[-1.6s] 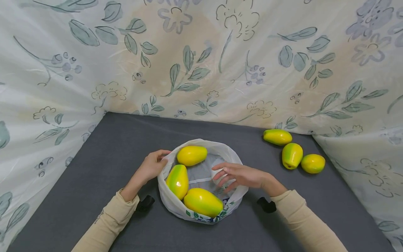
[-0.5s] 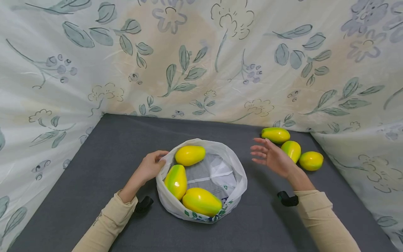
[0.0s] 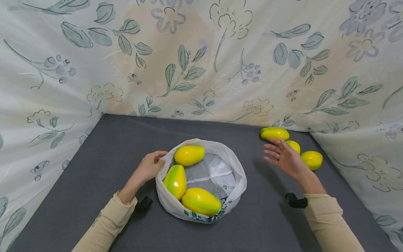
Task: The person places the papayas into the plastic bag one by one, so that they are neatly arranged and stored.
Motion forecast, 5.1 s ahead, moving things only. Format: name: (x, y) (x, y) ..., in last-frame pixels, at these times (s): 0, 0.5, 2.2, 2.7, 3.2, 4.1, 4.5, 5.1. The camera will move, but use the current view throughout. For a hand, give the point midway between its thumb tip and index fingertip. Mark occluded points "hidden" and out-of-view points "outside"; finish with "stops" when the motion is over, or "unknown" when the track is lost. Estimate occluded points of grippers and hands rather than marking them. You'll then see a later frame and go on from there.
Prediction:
right hand: (277, 139) (296, 141) unknown

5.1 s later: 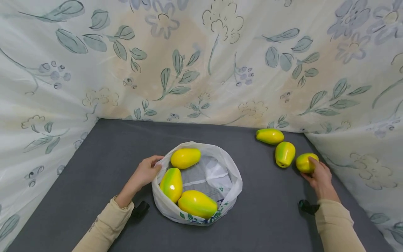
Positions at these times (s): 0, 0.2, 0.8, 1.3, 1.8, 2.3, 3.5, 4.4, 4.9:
yellow-green papaya: (307, 163) (307, 164) (311, 157) (305, 149) (297, 145) (282, 142) (253, 144) (236, 149) (228, 154)
right hand: (318, 158) (319, 159) (321, 153) (315, 146) (308, 142) (293, 138) (261, 138) (244, 143) (234, 149)

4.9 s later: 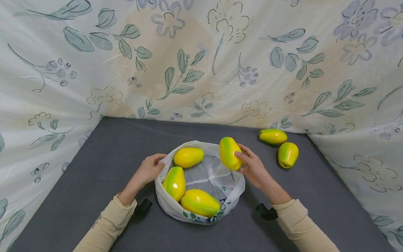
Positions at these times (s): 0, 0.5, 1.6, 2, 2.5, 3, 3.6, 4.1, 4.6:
yellow-green papaya: (231, 153) (219, 163) (204, 176) (202, 177) (199, 180) stops
right hand: (238, 149) (225, 158) (207, 170) (205, 170) (201, 173) (202, 174) (213, 165) (229, 154) (247, 144)

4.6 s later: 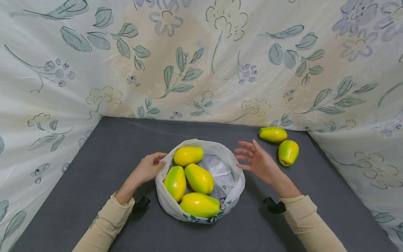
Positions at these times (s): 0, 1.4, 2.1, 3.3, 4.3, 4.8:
right hand: (247, 142) (292, 134) (306, 137) (316, 144) (311, 147) (307, 148)

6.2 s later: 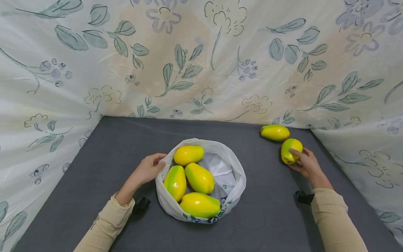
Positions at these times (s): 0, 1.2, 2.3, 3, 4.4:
yellow-green papaya: (292, 151) (290, 144) (266, 139) (250, 143) (223, 151)
right hand: (301, 149) (300, 141) (275, 135) (258, 139) (229, 148)

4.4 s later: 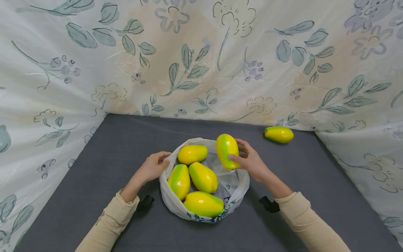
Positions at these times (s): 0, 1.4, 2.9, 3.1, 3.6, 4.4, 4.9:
yellow-green papaya: (227, 151) (219, 159) stops
right hand: (233, 148) (222, 156) (230, 152) (233, 150) (240, 148) (259, 143) (270, 141)

